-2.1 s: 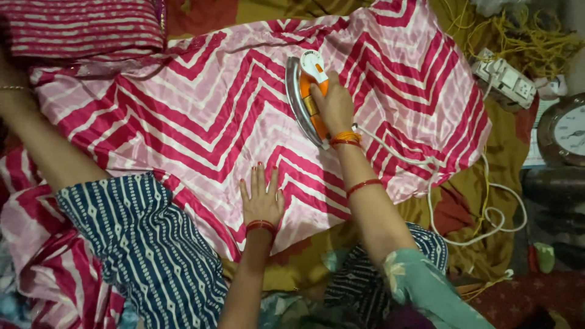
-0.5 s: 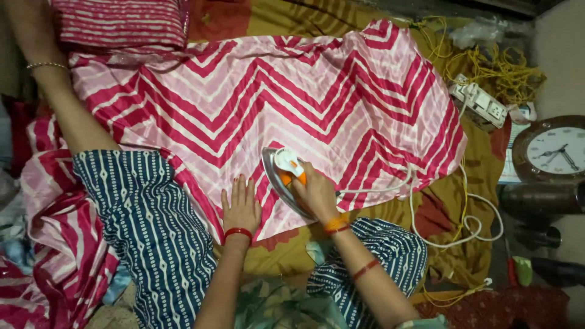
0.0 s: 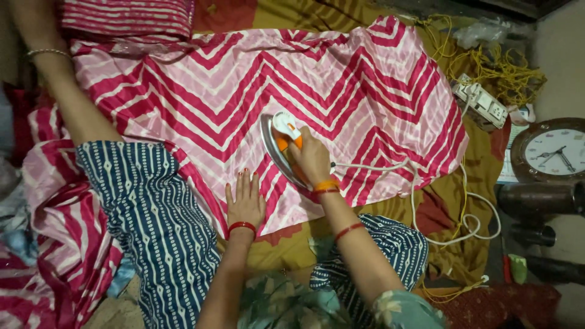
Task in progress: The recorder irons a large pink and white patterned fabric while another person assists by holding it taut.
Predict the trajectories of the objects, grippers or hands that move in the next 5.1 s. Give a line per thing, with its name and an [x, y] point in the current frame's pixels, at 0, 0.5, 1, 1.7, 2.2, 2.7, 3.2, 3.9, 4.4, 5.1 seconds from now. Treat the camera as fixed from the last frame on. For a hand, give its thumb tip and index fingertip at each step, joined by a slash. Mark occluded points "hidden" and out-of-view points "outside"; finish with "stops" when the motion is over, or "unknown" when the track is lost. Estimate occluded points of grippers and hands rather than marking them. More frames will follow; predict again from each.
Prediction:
orange and white electric iron: [284, 149] [286, 187] [279, 161] [275, 196] [273, 180] [271, 200] [269, 192] [258, 188] [261, 215] [258, 190]
left hand: [261, 197]/[254, 174] [261, 199]/[252, 176] [260, 199]/[253, 177] [251, 203]/[247, 178] [250, 205]/[248, 180] [245, 203]/[244, 182] [233, 203]/[229, 182] [233, 201]/[227, 183] [232, 198]/[223, 185] [243, 204]/[233, 185]
right hand: [290, 143]/[302, 136] [291, 190]/[302, 176] [283, 156]/[294, 146] [284, 200]/[294, 184] [277, 178]/[286, 162] [279, 205]/[288, 193] [278, 192]/[285, 174] [267, 188]/[272, 172] [269, 220]/[277, 206] [264, 194]/[271, 175]

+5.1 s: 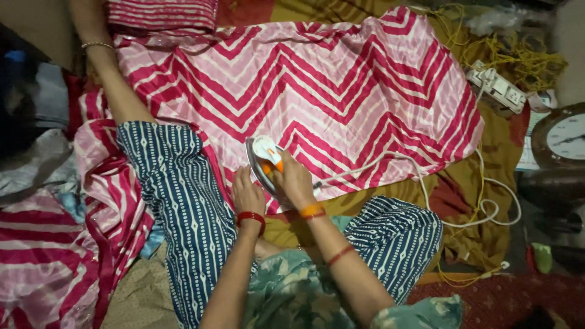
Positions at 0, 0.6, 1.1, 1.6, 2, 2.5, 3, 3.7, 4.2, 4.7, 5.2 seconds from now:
orange and white electric iron: [269, 168] [282, 171] [293, 179] [298, 151] [309, 166] [319, 163] [320, 173] [342, 144] [349, 164] [368, 141] [370, 157]
left hand: [255, 185]/[246, 166] [262, 189]/[259, 168] [265, 191]/[264, 170] [270, 192]/[268, 172] [271, 193]/[267, 172] [275, 192]/[269, 170] [278, 190]/[271, 168] [279, 192]/[275, 169] [277, 195]/[274, 172] stops
right hand: [275, 171]/[281, 154] [288, 171]/[295, 158] [300, 183]/[309, 170] [307, 151]/[314, 138] [317, 167]/[325, 157] [327, 163]/[334, 155] [327, 175]/[336, 167] [350, 144]/[358, 139] [356, 164]/[366, 159] [377, 138]/[387, 133] [379, 156]/[389, 154]

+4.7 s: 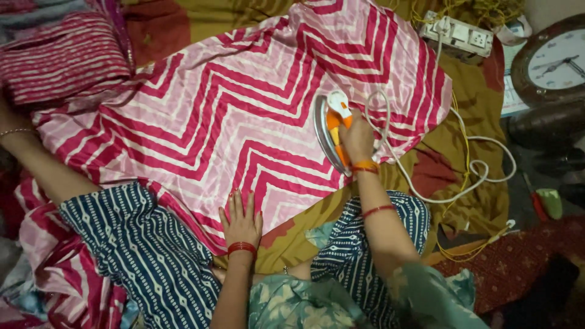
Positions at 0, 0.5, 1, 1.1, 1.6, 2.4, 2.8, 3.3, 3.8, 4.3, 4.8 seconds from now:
orange and white electric iron: [335, 130] [342, 144] [353, 145] [349, 154] [337, 125] [324, 148] [323, 135] [314, 153] [312, 146] [308, 155] [304, 147]
left hand: [259, 212]/[249, 191] [258, 212]/[248, 191] [264, 206]/[256, 185] [273, 198]/[265, 177] [287, 189]/[281, 168] [288, 187]/[284, 167] [287, 189]/[283, 168] [285, 189]/[281, 168] [283, 190]/[279, 169] stops
right hand: [342, 123]/[351, 116] [350, 142]/[360, 136] [360, 140]/[369, 132] [357, 152]/[368, 143] [344, 123]/[352, 113] [333, 146]/[340, 134] [330, 133]/[338, 123] [323, 152]/[332, 141] [319, 143]/[324, 132] [316, 156]/[323, 144] [310, 143]/[317, 134]

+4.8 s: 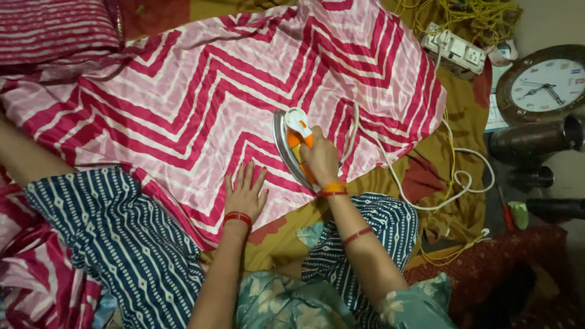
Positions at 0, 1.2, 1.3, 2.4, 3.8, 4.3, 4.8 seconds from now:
orange and white electric iron: [296, 146] [291, 162] [289, 158] [270, 149] [245, 128] [236, 120] [232, 119]
left hand: [266, 189]/[263, 166] [251, 170]/[243, 147] [244, 161]/[235, 138] [228, 153]/[215, 132] stops
right hand: [303, 143]/[311, 134] [299, 160]/[305, 148] [297, 157]/[305, 143] [269, 145]/[284, 133] [240, 120]/[254, 104] [231, 110]/[250, 98] [228, 112]/[244, 96]

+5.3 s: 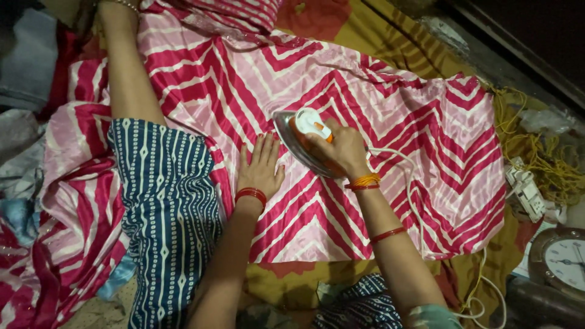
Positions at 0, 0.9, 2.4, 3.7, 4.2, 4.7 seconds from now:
orange and white electric iron: [306, 142] [306, 137] [308, 124] [317, 122] [330, 143] [340, 121]
left hand: [282, 165]/[275, 138] [282, 166]/[275, 139] [282, 167]/[276, 141] [283, 170]/[276, 144] [293, 166]/[286, 139] [301, 166]/[297, 140]
right hand: [308, 133]/[326, 130] [305, 125]/[323, 128] [308, 109]/[327, 113] [321, 99]/[335, 105] [333, 123]/[347, 130] [345, 100]/[357, 109]

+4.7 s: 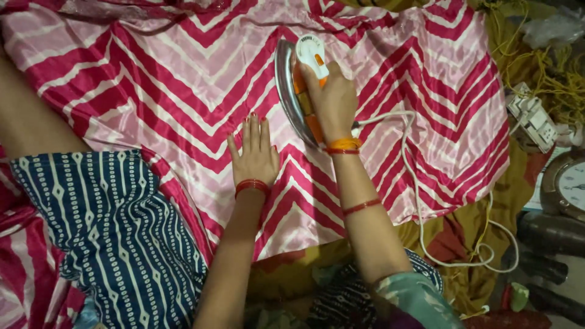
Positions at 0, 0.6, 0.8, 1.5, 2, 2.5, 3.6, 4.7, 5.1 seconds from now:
orange and white electric iron: [303, 90] [317, 89] [323, 95] [344, 99] [360, 98] [370, 104] [382, 109] [387, 114] [391, 115]
right hand: [304, 63]/[323, 70] [321, 64]/[341, 67] [326, 69]/[346, 73] [350, 76]/[367, 79] [369, 72]/[385, 80] [383, 76]/[394, 85] [391, 88]/[404, 97] [401, 93]/[415, 100] [404, 93]/[415, 103]

